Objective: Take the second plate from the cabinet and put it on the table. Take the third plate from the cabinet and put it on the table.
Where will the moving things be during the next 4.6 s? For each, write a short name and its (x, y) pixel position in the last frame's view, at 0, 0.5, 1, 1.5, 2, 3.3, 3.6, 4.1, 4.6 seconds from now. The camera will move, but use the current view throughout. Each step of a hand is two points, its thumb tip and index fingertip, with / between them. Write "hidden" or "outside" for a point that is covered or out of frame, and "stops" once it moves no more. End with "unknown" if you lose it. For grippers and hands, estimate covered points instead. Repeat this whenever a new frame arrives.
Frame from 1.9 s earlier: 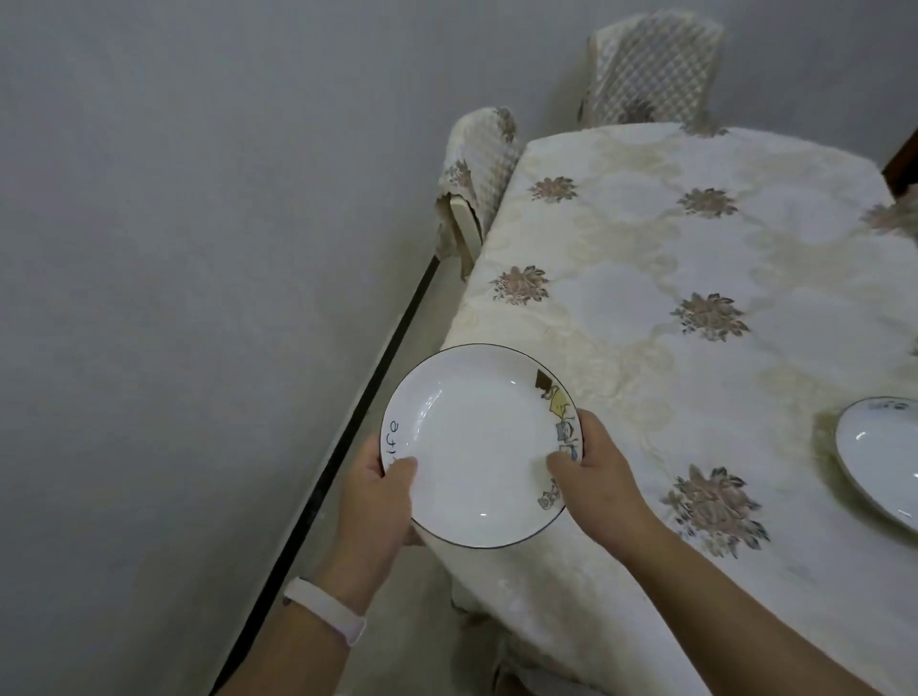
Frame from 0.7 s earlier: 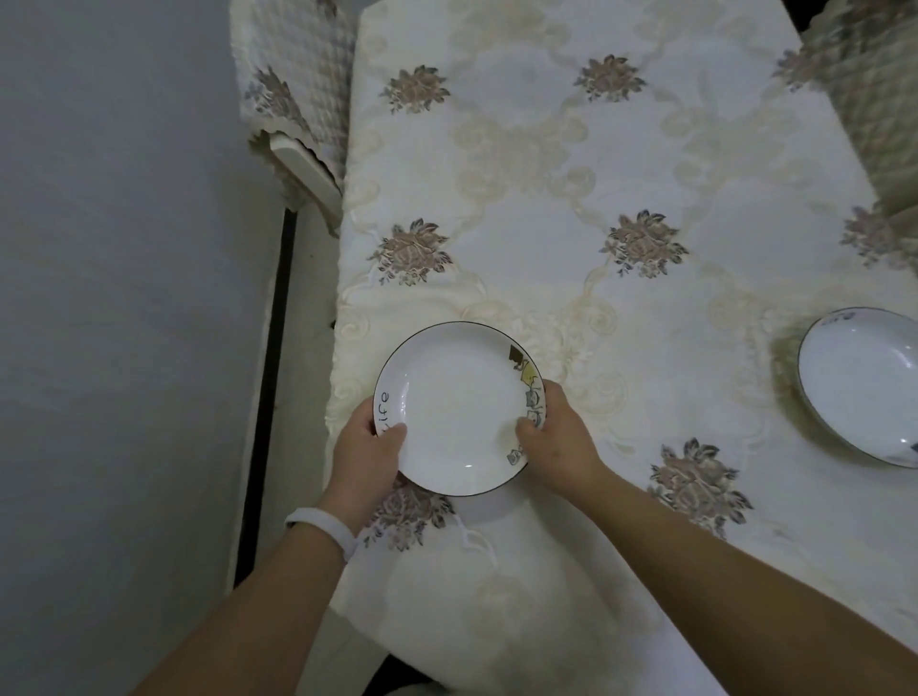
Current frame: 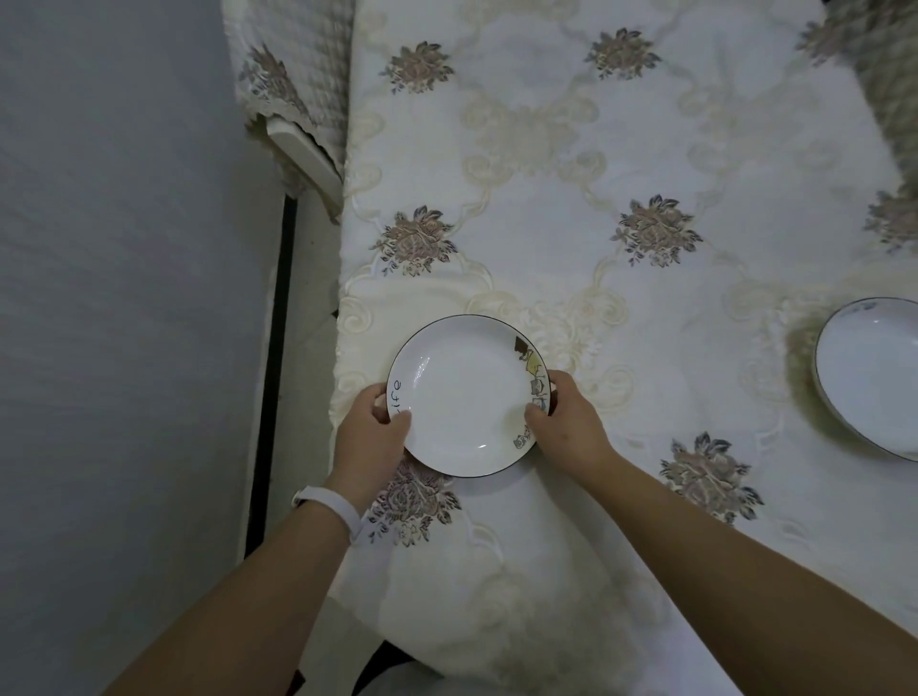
left hand: (405, 412)/(401, 387) (426, 434)/(426, 398) (495, 537)/(510, 480) outside outside unknown
right hand: (533, 408)/(535, 380) (574, 434)/(584, 393) (637, 622)/(671, 550) outside outside unknown

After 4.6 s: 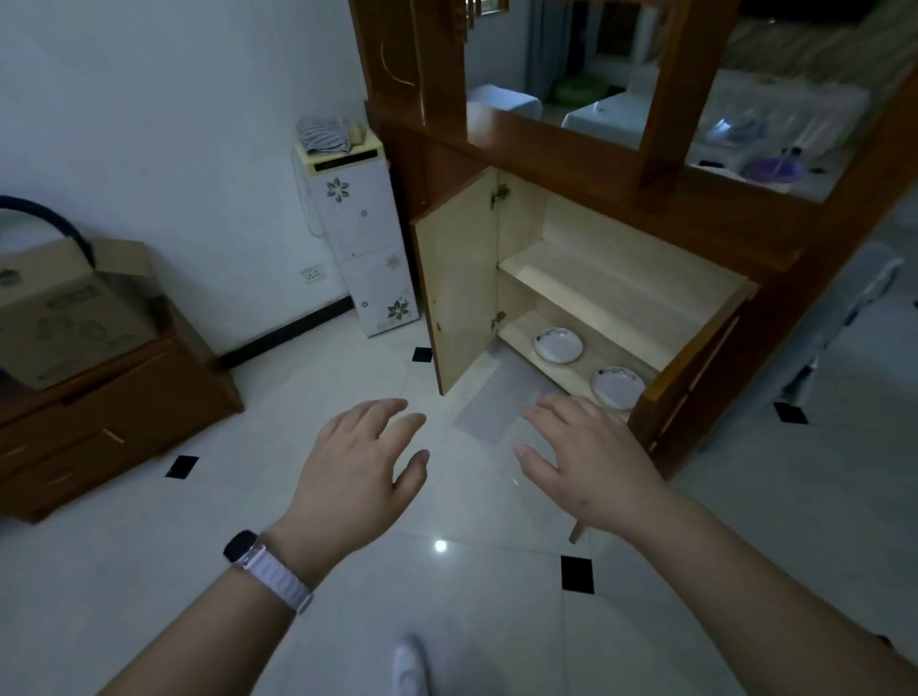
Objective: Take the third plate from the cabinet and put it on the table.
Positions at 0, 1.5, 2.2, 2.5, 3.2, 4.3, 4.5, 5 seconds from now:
white plate with cartoon rim: (558, 344) (558, 344) (558, 344) (558, 344) (558, 344) (557, 347) (556, 348) (539, 355)
left hand: (416, 454)/(410, 427) (455, 247)/(459, 241) (527, 240)/(527, 235) (529, 266)/(529, 263) (531, 351)/(531, 348) (538, 342)/(538, 341) (535, 344)/(535, 342) (517, 355)/(518, 350)
right hand: (519, 446)/(521, 409) (506, 241)/(519, 240) (557, 234)/(561, 238) (549, 268)/(556, 268) (549, 356)/(557, 358) (573, 357)/(577, 355) (571, 359)/(577, 356) (556, 371)/(561, 367)

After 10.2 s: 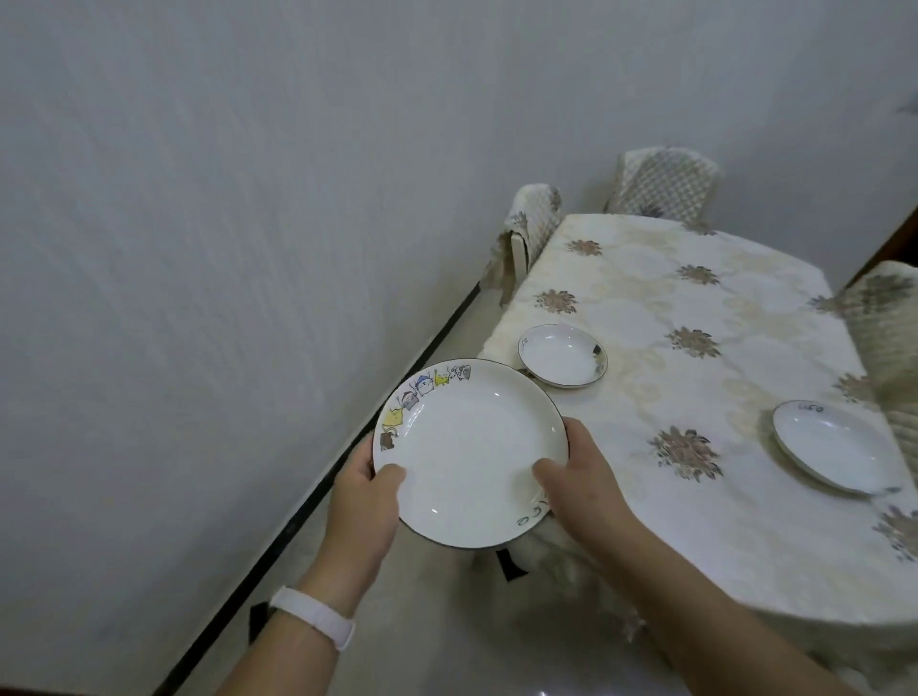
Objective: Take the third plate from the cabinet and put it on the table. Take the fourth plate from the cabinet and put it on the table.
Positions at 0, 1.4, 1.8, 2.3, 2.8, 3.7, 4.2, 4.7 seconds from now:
white plate with cartoon rim: (470, 453) (568, 389) (579, 417) (569, 435) (572, 427) (578, 418) stops
left hand: (401, 478)/(415, 429) (519, 389)/(538, 365) (532, 408)/(555, 389) (527, 421)/(544, 411) (533, 412)/(550, 400) (593, 317)/(611, 317) (616, 360)/(636, 368) (802, 637)/(855, 647)
right hand: (543, 469)/(537, 427) (605, 424)/(619, 408) (612, 458)/(629, 447) (597, 475)/(613, 468) (605, 467)/(623, 465) (629, 346)/(659, 350) (648, 403)/(692, 416) outside

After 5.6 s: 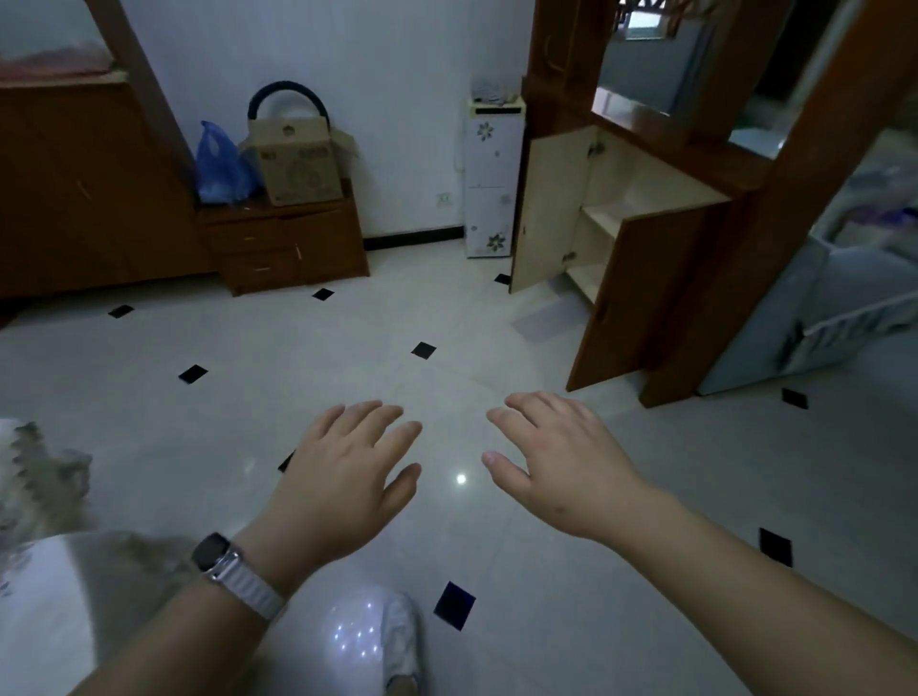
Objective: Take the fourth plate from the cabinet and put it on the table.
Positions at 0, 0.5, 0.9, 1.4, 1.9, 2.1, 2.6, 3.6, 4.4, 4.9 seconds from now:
left hand: (409, 469)/(401, 437) (364, 291)/(366, 280) (403, 233)/(408, 221) (485, 181)/(484, 177) (515, 163)/(516, 160) (517, 159)/(518, 159) (517, 139)/(524, 135) (604, 148)/(610, 148) (611, 208)/(613, 217) (609, 281)/(611, 287)
right hand: (487, 451)/(490, 412) (422, 277)/(436, 264) (454, 230)/(467, 225) (518, 178)/(526, 178) (551, 152)/(559, 155) (548, 154)/(557, 159) (541, 133)/(553, 142) (620, 151)/(628, 162) (618, 223)/(627, 231) (619, 294)/(628, 301)

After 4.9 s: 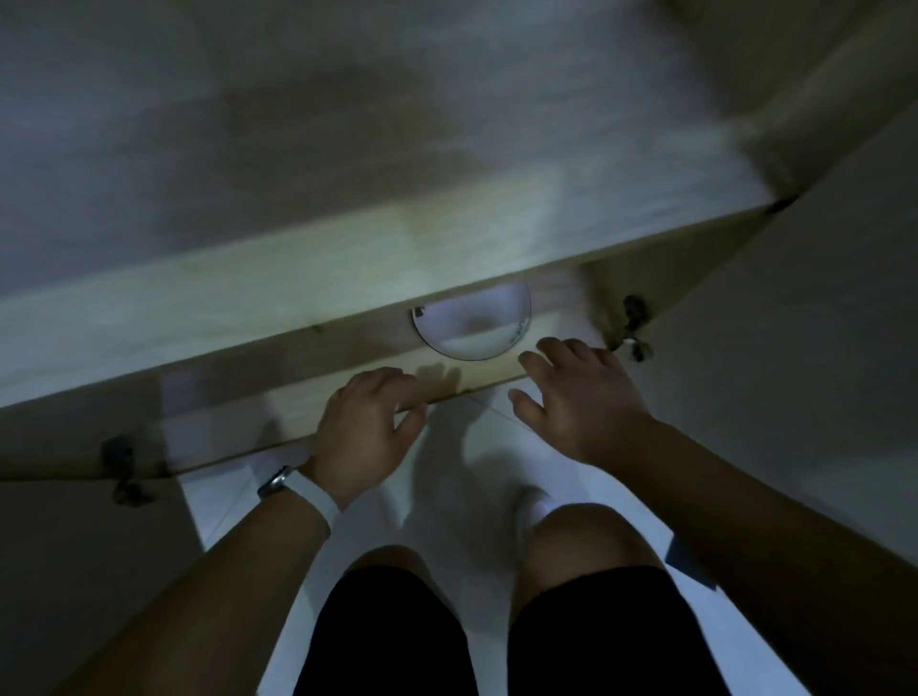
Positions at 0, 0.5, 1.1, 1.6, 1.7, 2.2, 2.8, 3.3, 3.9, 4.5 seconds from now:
white plate with cartoon rim: (472, 317) (472, 317) (471, 308) (485, 328) (492, 340) (520, 418) hidden hidden hidden hidden
left hand: (420, 411)/(412, 395) (419, 351)/(416, 346) (428, 324)/(427, 323) (450, 356)/(443, 331) (456, 367)/(450, 344) (461, 454)/(451, 419) unknown
right hand: (516, 396)/(528, 363) (523, 343)/(537, 323) (509, 316)/(521, 303) (531, 337)/(537, 319) (539, 349)/(546, 329) (595, 438)/(594, 397) unknown

